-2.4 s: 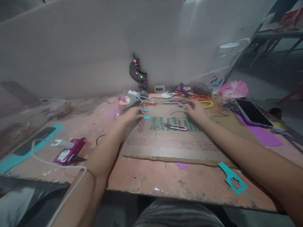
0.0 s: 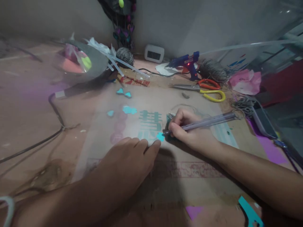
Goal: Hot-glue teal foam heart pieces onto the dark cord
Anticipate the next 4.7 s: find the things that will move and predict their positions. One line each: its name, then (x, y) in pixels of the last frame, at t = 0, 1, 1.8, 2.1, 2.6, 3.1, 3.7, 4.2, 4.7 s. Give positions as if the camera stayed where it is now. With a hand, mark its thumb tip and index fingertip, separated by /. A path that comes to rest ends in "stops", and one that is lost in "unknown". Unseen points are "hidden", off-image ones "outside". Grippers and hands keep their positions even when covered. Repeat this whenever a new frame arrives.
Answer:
grey pen: (200, 124) (196, 129) (195, 126) (195, 125) (198, 119) (199, 118) (198, 119) stops
teal foam flower: (161, 136) (160, 137) (160, 136) (160, 136) (155, 143) (152, 145) stops
left hand: (147, 156)/(157, 145) (146, 156)/(156, 145) (146, 157)/(156, 145) (146, 158)/(157, 146) (146, 143)/(158, 137) (155, 153)/(157, 139) (153, 149)/(153, 138) (152, 149)/(154, 136) (152, 148)/(151, 141)
right hand: (167, 126)/(177, 129) (163, 132)/(172, 133) (164, 127)/(174, 130) (165, 125)/(174, 128) (170, 117)/(177, 123) (171, 115)/(176, 120) (169, 116)/(175, 122) stops

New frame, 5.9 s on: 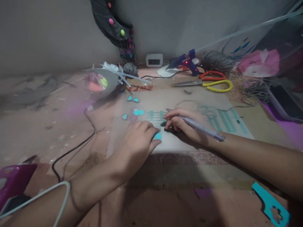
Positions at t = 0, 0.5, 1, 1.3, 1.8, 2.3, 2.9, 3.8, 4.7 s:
teal foam flower: (158, 136) (155, 133) (152, 130) (154, 131) (151, 131) (149, 129) (146, 127) stops
teal foam flower: (142, 112) (142, 112) (142, 112) (142, 112) (142, 112) (142, 112) (142, 112) (163, 142) (164, 139)
left hand: (159, 141)/(159, 133) (147, 135)/(152, 136) (152, 133)/(153, 128) (153, 132)/(157, 128) (152, 133)/(151, 131) (149, 129)/(152, 125) unknown
right hand: (170, 118)/(163, 120) (169, 118)/(163, 119) (168, 119)/(162, 120) (167, 119)/(162, 121) (167, 119)/(162, 121) (167, 119)/(162, 121) (167, 119)/(163, 121) (172, 117)/(162, 119) (168, 132)/(176, 135)

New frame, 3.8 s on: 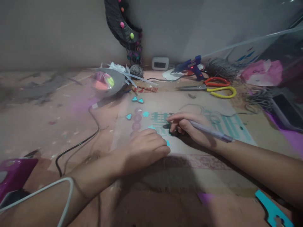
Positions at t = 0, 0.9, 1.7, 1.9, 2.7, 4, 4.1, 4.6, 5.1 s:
grey pen: (204, 129) (202, 134) (201, 134) (202, 133) (203, 122) (198, 124) (199, 124) (202, 125) (200, 130)
teal foam flower: (167, 144) (168, 141) (168, 142) (168, 141) (162, 135) (155, 117) stops
teal foam flower: (146, 114) (146, 114) (146, 114) (146, 114) (146, 114) (149, 114) (150, 114) (168, 142) (166, 139)
left hand: (166, 152)/(167, 153) (163, 152)/(157, 149) (162, 153)/(155, 149) (162, 152)/(155, 149) (160, 148)/(154, 145) unknown
right hand: (178, 120)/(167, 121) (172, 134)/(180, 137) (172, 136)/(181, 138) (173, 135)/(182, 137) (176, 120)/(184, 124) (172, 123)/(178, 127) (174, 122)/(179, 126) (172, 124)/(176, 126) (171, 131)/(181, 135)

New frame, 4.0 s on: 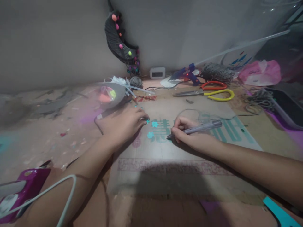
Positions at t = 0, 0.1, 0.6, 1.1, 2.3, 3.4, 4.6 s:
grey pen: (196, 129) (197, 129) (200, 130) (201, 134) (199, 135) (198, 134) (201, 121)
teal foam flower: (147, 123) (148, 123) (166, 149) (167, 145) stops
right hand: (171, 129)/(177, 133) (172, 128)/(178, 131) (170, 131)/(175, 132) (170, 137)/(180, 140) (170, 139)/(179, 141) (168, 138)/(177, 139) (172, 122)/(178, 125)

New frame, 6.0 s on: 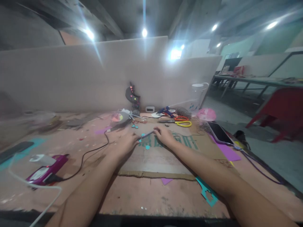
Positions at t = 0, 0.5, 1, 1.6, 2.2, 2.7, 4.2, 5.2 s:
teal foam flower: (148, 147) (148, 147) hidden hidden (153, 119) (155, 117) (160, 121) (155, 115)
thin dark cord piece: (164, 129) (164, 129) (164, 129) (164, 129) (166, 129) (167, 130) (170, 130) (170, 135)
left hand: (139, 142)/(141, 140) (138, 141)/(141, 140) (133, 137)/(135, 136) (144, 138)/(142, 142) (155, 117)/(154, 119) (155, 113)/(154, 115) (160, 119)/(160, 125) (153, 114)/(152, 119)
right hand: (155, 131)/(154, 129) (150, 143)/(151, 146) (141, 150)/(139, 144) (170, 133)/(168, 134) (168, 126)/(171, 129) (168, 129)/(167, 130) (160, 119)/(163, 122) (172, 115)/(172, 111)

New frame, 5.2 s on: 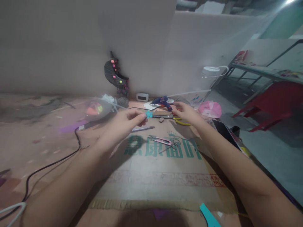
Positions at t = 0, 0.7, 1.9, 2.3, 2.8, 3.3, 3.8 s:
teal foam flower: (149, 114) (150, 116) (154, 133) (151, 140) (150, 137) (149, 135) (148, 134)
blue hot glue gun: (161, 102) (167, 97) (174, 120) (178, 129) (174, 138) (174, 139) (174, 140)
left hand: (147, 114)/(145, 121) (149, 118)/(148, 123) (152, 136)/(150, 138) (148, 141)/(145, 144) (147, 139)/(145, 141) (147, 137)/(143, 140) (146, 136)/(143, 140)
right hand: (172, 110)/(172, 103) (168, 101)/(170, 99) (165, 125)/(164, 126) (170, 134)/(168, 134) (168, 141)/(168, 140) unknown

